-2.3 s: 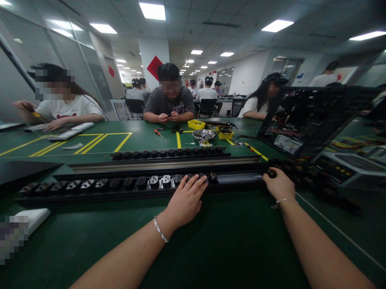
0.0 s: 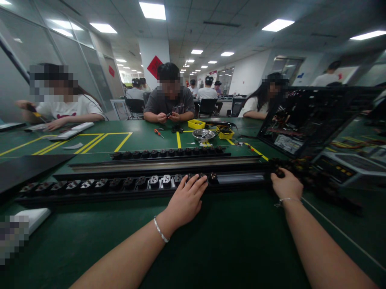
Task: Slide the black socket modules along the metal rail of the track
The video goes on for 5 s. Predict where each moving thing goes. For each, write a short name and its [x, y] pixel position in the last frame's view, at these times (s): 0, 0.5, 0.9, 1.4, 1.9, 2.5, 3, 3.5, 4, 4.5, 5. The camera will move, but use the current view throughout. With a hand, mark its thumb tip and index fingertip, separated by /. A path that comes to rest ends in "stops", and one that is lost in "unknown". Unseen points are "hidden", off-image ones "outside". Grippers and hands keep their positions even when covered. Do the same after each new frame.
black socket module: [280, 173] [282, 173] [303, 178] [313, 189] hidden hidden hidden hidden hidden hidden hidden
black socket module: [213, 177] [213, 177] [213, 177] [213, 177] [213, 177] [213, 179] [219, 177] [221, 177] [222, 176] [225, 177] [227, 176]
right hand: [272, 173]/[278, 169] [274, 173]/[280, 169] [294, 178]/[302, 176] [303, 192]/[311, 186] [232, 176]/[229, 167] [211, 179]/[208, 174] [215, 177]/[216, 170] [216, 176]/[217, 171] [218, 176]/[220, 170] [220, 176]/[222, 170] [223, 176]/[224, 169]

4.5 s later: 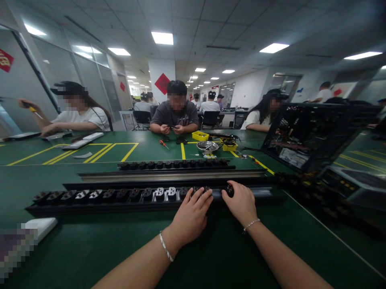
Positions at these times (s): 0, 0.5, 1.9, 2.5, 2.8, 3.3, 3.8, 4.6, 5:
black socket module: [230, 190] [232, 189] [236, 190] [237, 190] [237, 190] [237, 189] [237, 190] [241, 189] [242, 189]
right hand: [225, 189]/[227, 183] [227, 189]/[229, 182] [232, 188]/[233, 182] [233, 189]/[234, 182] [234, 189]/[234, 182] [234, 189]/[234, 182] [235, 189]/[235, 182] [238, 188]/[238, 182] [239, 188]/[240, 182]

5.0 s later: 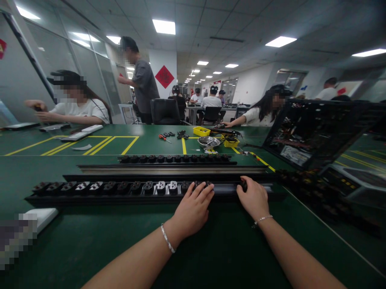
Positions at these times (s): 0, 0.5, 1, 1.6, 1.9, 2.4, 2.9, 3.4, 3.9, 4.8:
black socket module: [244, 185] [246, 184] [249, 185] [252, 185] [253, 185] [257, 185] [260, 185] [258, 186] [257, 185] [262, 184]
right hand: [240, 185]/[241, 179] [242, 184]/[244, 178] [245, 184]/[246, 178] [245, 185]/[249, 180] [247, 184]/[250, 179] [250, 184]/[254, 178] [251, 184]/[257, 180] [251, 185]/[255, 182] [250, 185]/[255, 180] [256, 184]/[259, 179]

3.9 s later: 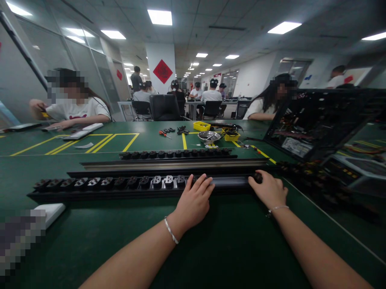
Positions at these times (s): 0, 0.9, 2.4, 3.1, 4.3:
black socket module: [258, 177] [262, 176] [268, 175] [273, 177] [276, 176]
right hand: [251, 177]/[255, 173] [256, 176]/[259, 171] [262, 176]/[265, 171] [267, 176]/[269, 170] [270, 176]/[272, 171]

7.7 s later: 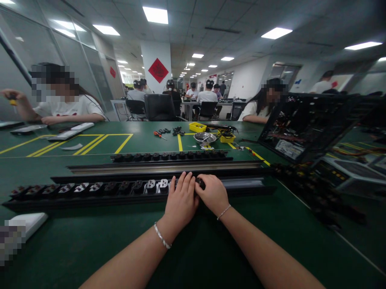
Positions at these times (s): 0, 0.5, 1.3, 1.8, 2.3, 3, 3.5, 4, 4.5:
black socket module: [200, 183] [203, 182] [206, 182] [212, 181] [216, 181] [219, 181] [221, 181] stops
left hand: [198, 194]/[196, 179] [198, 194]/[197, 180] [197, 197]/[198, 188] [201, 201]/[208, 187] [205, 207]/[212, 190] [204, 209]/[212, 191] stops
right hand: [197, 183]/[196, 180] [199, 183]/[199, 181] [204, 182]/[204, 178] [209, 182]/[211, 176] [213, 182]/[215, 176] [215, 182]/[215, 175] [217, 182]/[217, 176] stops

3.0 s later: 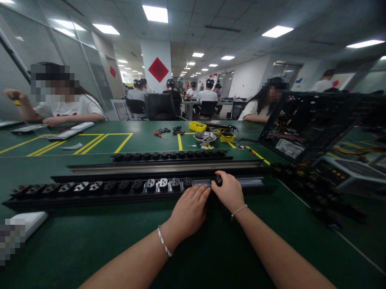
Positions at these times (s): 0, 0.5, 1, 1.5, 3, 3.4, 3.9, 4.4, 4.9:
black socket module: [218, 180] [221, 180] [221, 180] [223, 181] [232, 180] [233, 180] [234, 180] stops
right hand: [215, 181]/[215, 175] [217, 181]/[217, 175] [217, 181]/[217, 175] [220, 181]/[219, 175] [230, 180]/[228, 174] [230, 180]/[229, 174] [230, 180]/[230, 175] stops

